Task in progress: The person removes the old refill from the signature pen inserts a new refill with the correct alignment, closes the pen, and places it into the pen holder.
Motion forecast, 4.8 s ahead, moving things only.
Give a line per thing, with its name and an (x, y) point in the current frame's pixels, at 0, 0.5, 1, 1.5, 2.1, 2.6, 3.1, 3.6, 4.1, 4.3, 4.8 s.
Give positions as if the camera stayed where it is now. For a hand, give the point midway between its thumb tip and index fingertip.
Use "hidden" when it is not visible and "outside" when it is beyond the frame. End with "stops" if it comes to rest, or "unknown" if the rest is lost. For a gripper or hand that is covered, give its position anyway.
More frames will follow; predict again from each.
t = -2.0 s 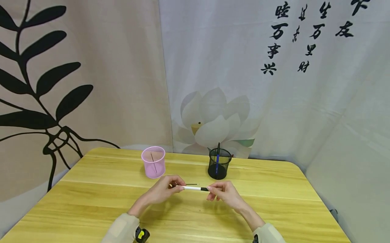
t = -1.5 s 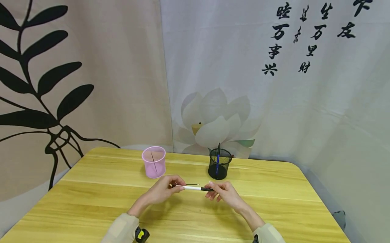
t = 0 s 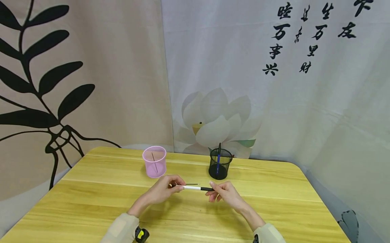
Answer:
white pen with black grip: (193, 188) (193, 188) (193, 187) (194, 188) (193, 189) (194, 187) (194, 188) (195, 188) (197, 188) (199, 187) (206, 184)
left hand: (181, 188) (180, 187) (181, 187) (181, 188) (181, 189) (181, 188) (182, 188) (182, 188) (185, 191) (186, 192) (194, 193)
right hand: (205, 190) (203, 190) (204, 189) (203, 188) (202, 189) (203, 189) (203, 190) (203, 189) (204, 185) (206, 182) (211, 175)

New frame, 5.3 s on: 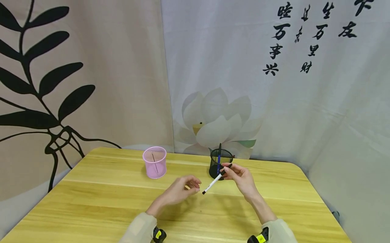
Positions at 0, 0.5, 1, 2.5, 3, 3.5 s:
white pen with black grip: (216, 180) (236, 164) (246, 153) (234, 158) (224, 161) (224, 161)
left hand: (197, 187) (196, 168) (202, 161) (215, 161) (214, 161) (211, 161)
right hand: (220, 167) (237, 155) (249, 147) (237, 149) (235, 150) (238, 152)

